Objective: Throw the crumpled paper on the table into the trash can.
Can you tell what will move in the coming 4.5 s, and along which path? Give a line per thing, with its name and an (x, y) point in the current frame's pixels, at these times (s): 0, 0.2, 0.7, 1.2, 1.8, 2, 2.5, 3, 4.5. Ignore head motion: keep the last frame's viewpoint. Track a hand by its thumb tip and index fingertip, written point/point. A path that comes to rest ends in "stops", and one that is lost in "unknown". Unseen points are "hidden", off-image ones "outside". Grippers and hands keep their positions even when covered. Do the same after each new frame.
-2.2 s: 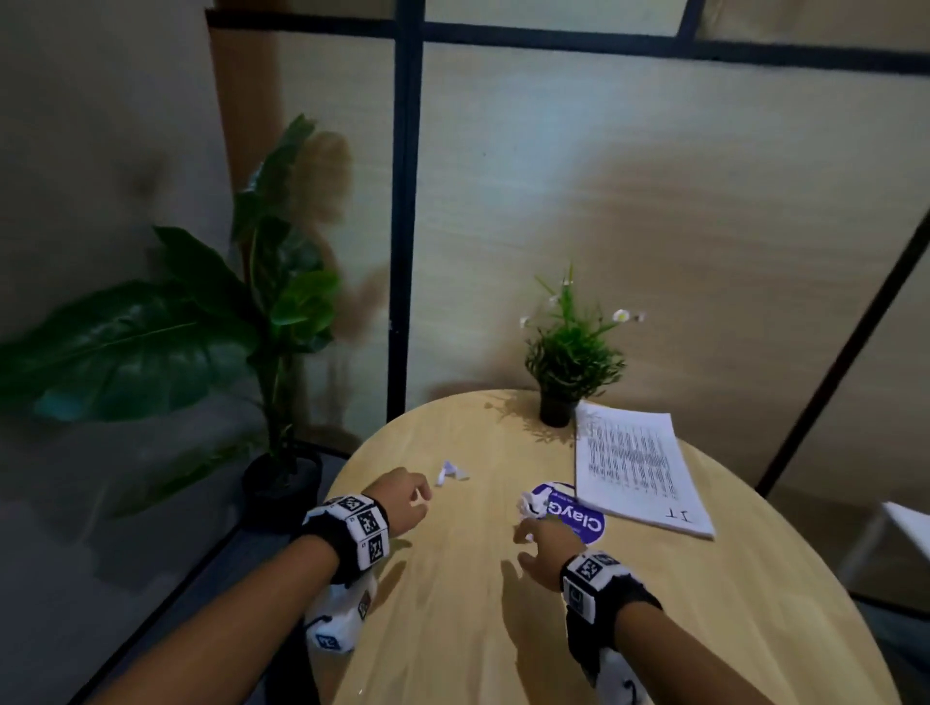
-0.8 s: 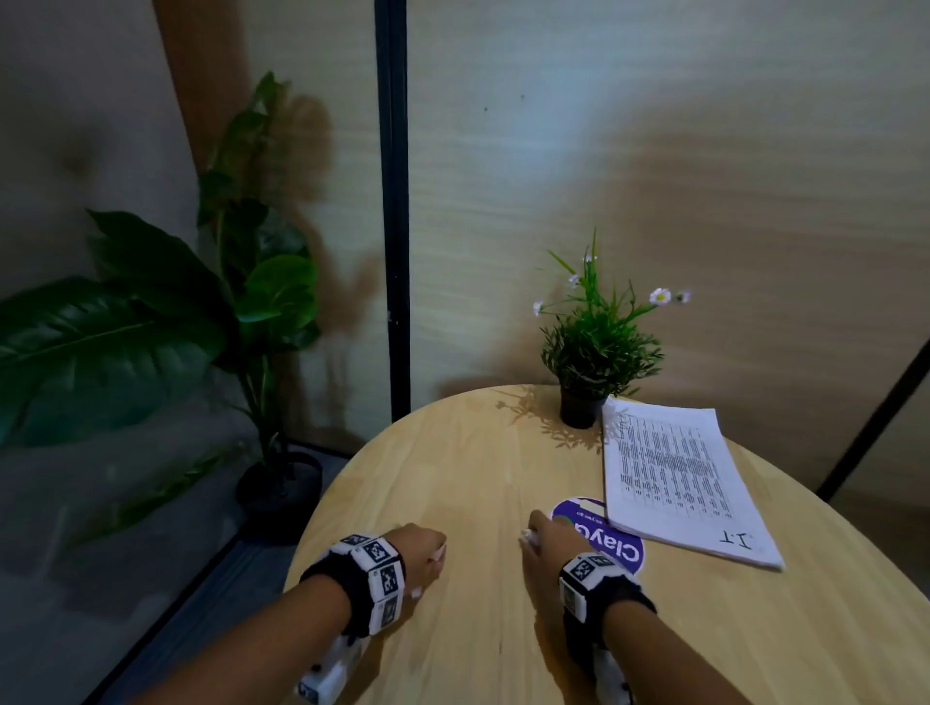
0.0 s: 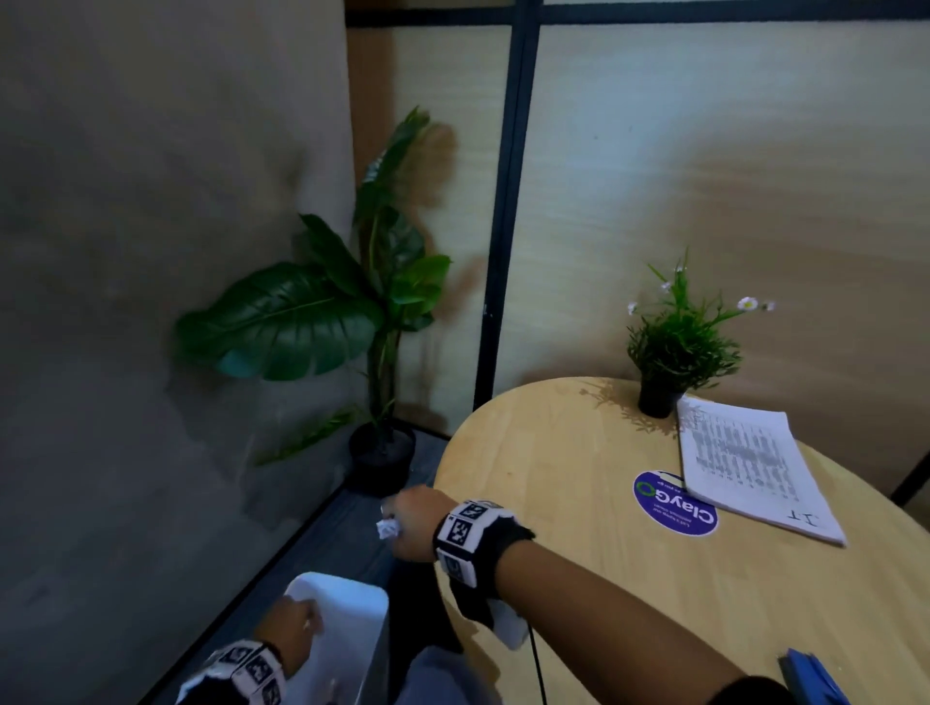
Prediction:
crumpled white paper wad: (388, 528) (322, 567) hidden hidden hidden hidden hidden hidden hidden
blue stapler: (814, 679) (814, 679) (814, 679) (814, 679) (814, 679) (809, 678) (798, 675) outside outside
left hand: (315, 617)/(329, 625) (296, 667)/(275, 589) (265, 689)/(271, 669) (261, 693)/(271, 672) (448, 540)/(454, 527) (545, 543)/(543, 523) (579, 631)/(534, 563) outside/(671, 608) outside/(747, 652)
right hand: (389, 537)/(405, 537) (322, 587)/(343, 573) (305, 640)/(298, 608) (282, 575)/(311, 575) (557, 549)/(553, 538) (705, 603)/(700, 568) outside/(805, 651) outside outside/(857, 700)

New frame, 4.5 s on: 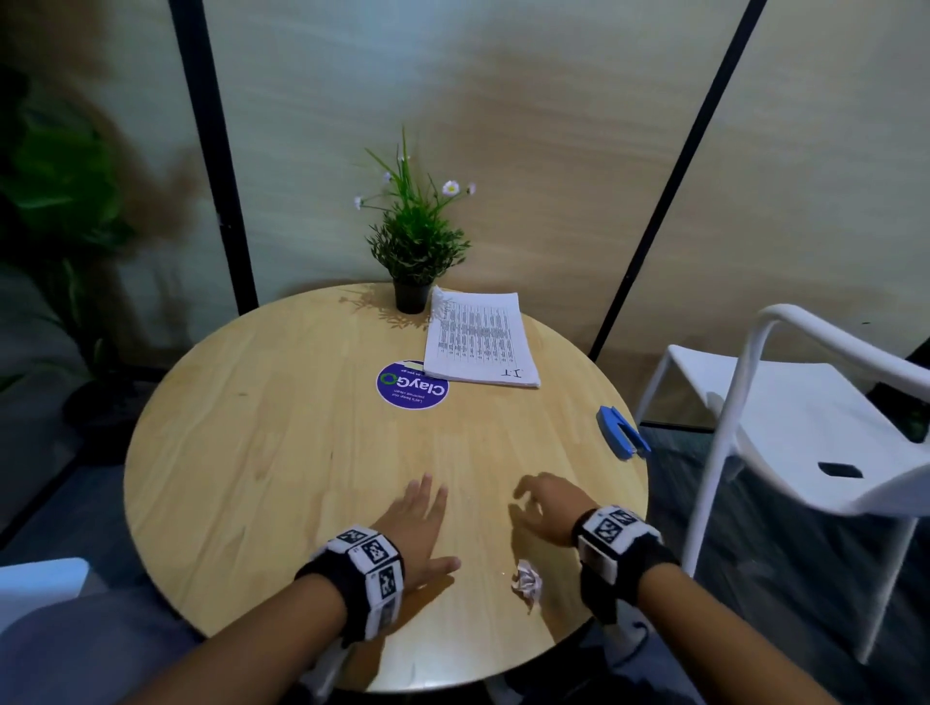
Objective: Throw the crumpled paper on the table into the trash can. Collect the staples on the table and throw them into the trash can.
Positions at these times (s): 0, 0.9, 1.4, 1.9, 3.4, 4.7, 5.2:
crumpled printed paper ball: (526, 583) (311, 475) outside outside hidden hidden hidden
left hand: (470, 560)/(442, 487) (350, 475)/(340, 472) outside outside (310, 516)/(294, 535) (257, 520)/(187, 501) (295, 605)/(226, 525)
right hand: (515, 505)/(516, 493) (468, 502)/(466, 501) unknown

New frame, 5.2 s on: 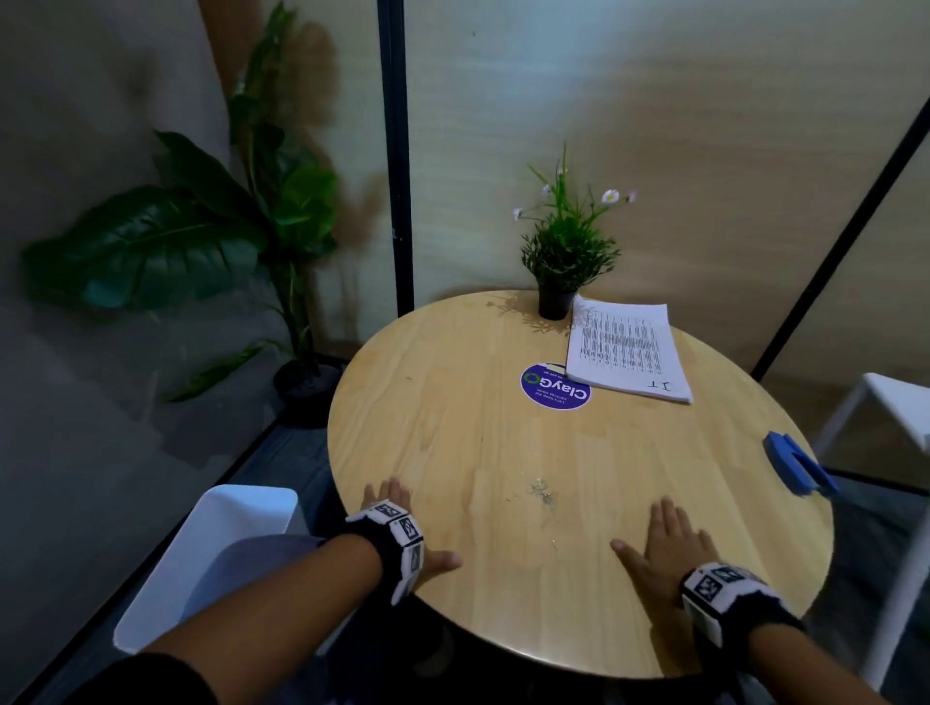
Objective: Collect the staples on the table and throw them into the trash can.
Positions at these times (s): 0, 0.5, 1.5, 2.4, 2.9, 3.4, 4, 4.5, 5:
left hand: (451, 561)/(399, 482) (546, 542)/(522, 479) (515, 448)/(521, 453) (547, 525)/(539, 466) (539, 418)/(517, 379) (562, 443)/(556, 407) (524, 482)/(502, 442) (547, 466)/(517, 425) (550, 431)/(529, 394)
right hand: (615, 537)/(659, 501) (538, 516)/(550, 482) (584, 452)/(570, 478) (547, 505)/(560, 471) (612, 441)/(638, 429) (549, 511)/(549, 471) (647, 543)/(685, 511) (576, 466)/(612, 452) (609, 453)/(635, 424)

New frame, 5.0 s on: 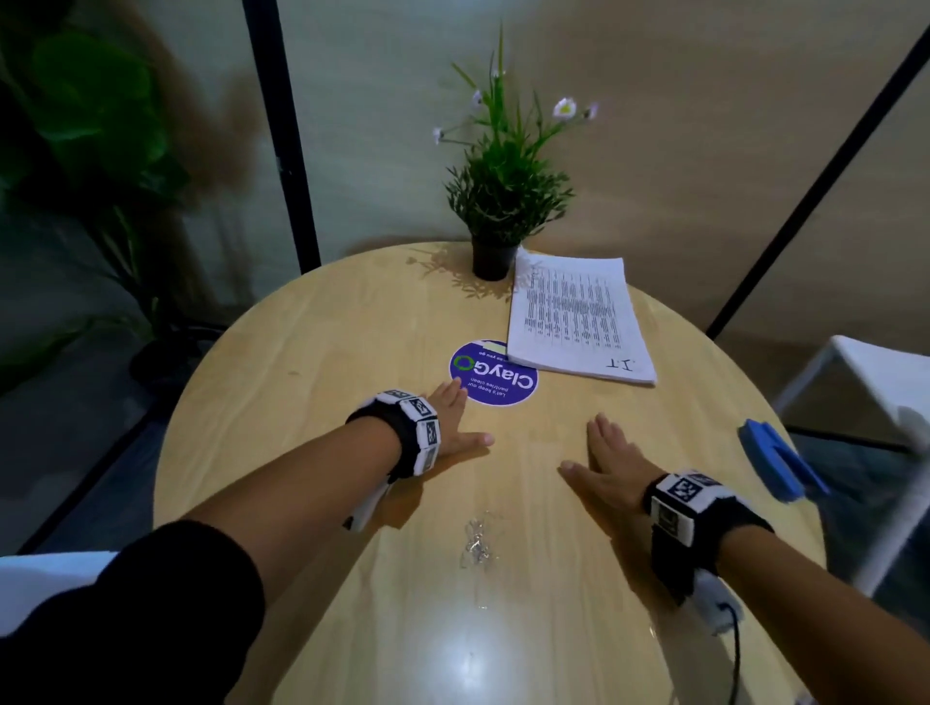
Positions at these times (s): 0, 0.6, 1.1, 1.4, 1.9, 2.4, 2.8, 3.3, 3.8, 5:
loose metal staples: (475, 544) (482, 586) (472, 574) (472, 574) (472, 574) (481, 562) (477, 568) (477, 568) (477, 568) (486, 555)
left hand: (487, 439)/(460, 386) (477, 615)/(481, 536) outside/(357, 525) (464, 644)/(426, 527) outside/(348, 645) (461, 693)/(474, 569) (368, 649)/(379, 550) (342, 667)/(317, 537) (501, 689)/(447, 534) (463, 666)/(432, 537)
right hand: (563, 464)/(593, 420) (484, 619)/(497, 539) outside/(573, 575) (446, 646)/(502, 541) outside/(480, 687) outside/(470, 590) outside (641, 626)/(689, 558) (469, 642)/(530, 539) (481, 580)/(512, 462)

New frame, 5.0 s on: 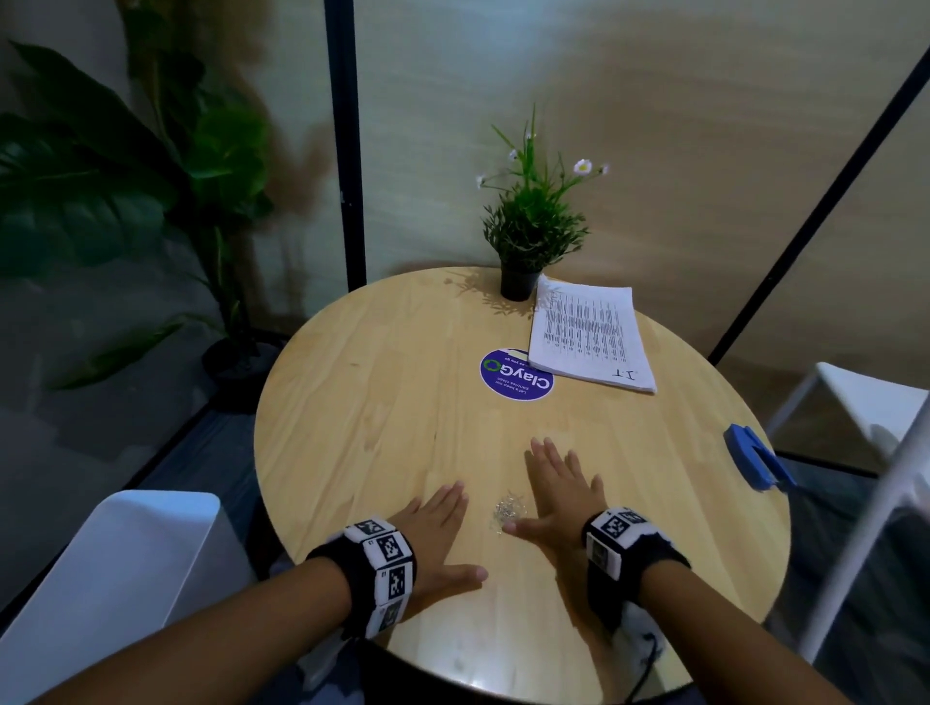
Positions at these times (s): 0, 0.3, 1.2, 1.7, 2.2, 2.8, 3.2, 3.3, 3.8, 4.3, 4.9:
loose metal staples: (507, 510) (510, 514) (518, 526) (539, 520) (537, 529) hidden hidden hidden hidden hidden (508, 531)
left hand: (489, 579)/(465, 493) (485, 569)/(468, 492) (497, 529)/(497, 504) (520, 526)/(515, 513) (508, 516)/(509, 514) (360, 455)/(361, 458) (106, 522)/(112, 525) (78, 541)/(86, 544) (72, 591)/(81, 590) (82, 593)/(80, 600) (88, 573)/(74, 584)
right hand: (503, 527)/(530, 441) (494, 523)/(476, 496) (539, 515)/(532, 514) (556, 514)/(549, 512) (567, 520)/(561, 519) (406, 489)/(396, 488) (130, 531)/(120, 530) (103, 536)/(92, 537) (126, 557)/(107, 563) (104, 567)/(99, 568) (118, 533)/(98, 527)

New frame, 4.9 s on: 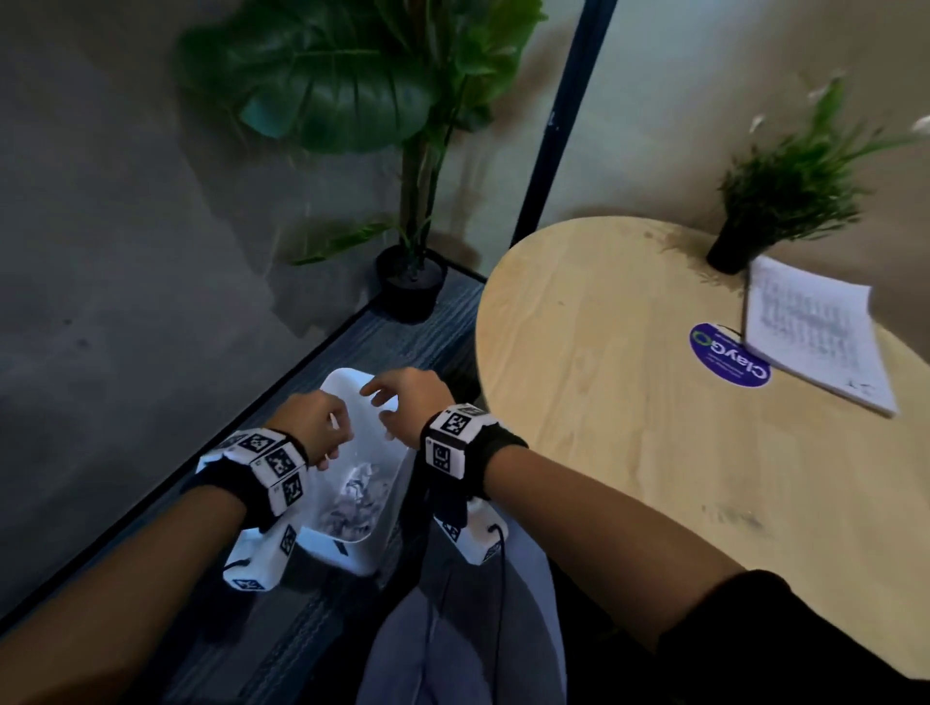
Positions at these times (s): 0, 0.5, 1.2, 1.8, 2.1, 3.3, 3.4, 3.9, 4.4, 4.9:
loose metal staples: (731, 516) (731, 516) (731, 516) (731, 516) (731, 516) (724, 510) (723, 515) (728, 521) (689, 467) (459, 397)
left hand: (347, 433)/(341, 439) (549, 423)/(540, 435) (689, 551)/(671, 461) (739, 572)/(711, 491) (703, 533)/(709, 481) (722, 505)/(710, 495) (720, 511)/(706, 500) (722, 504)/(702, 495) (680, 454)/(672, 456) (452, 400)/(450, 402)
right hand: (385, 408)/(366, 397) (608, 421)/(574, 398) (700, 525)/(711, 478) (730, 558)/(756, 514) (750, 530)/(747, 508) (741, 515)/(724, 510) (739, 518)/(728, 514) (747, 530)/(747, 524) (756, 490)/(766, 486) (507, 400)/(511, 396)

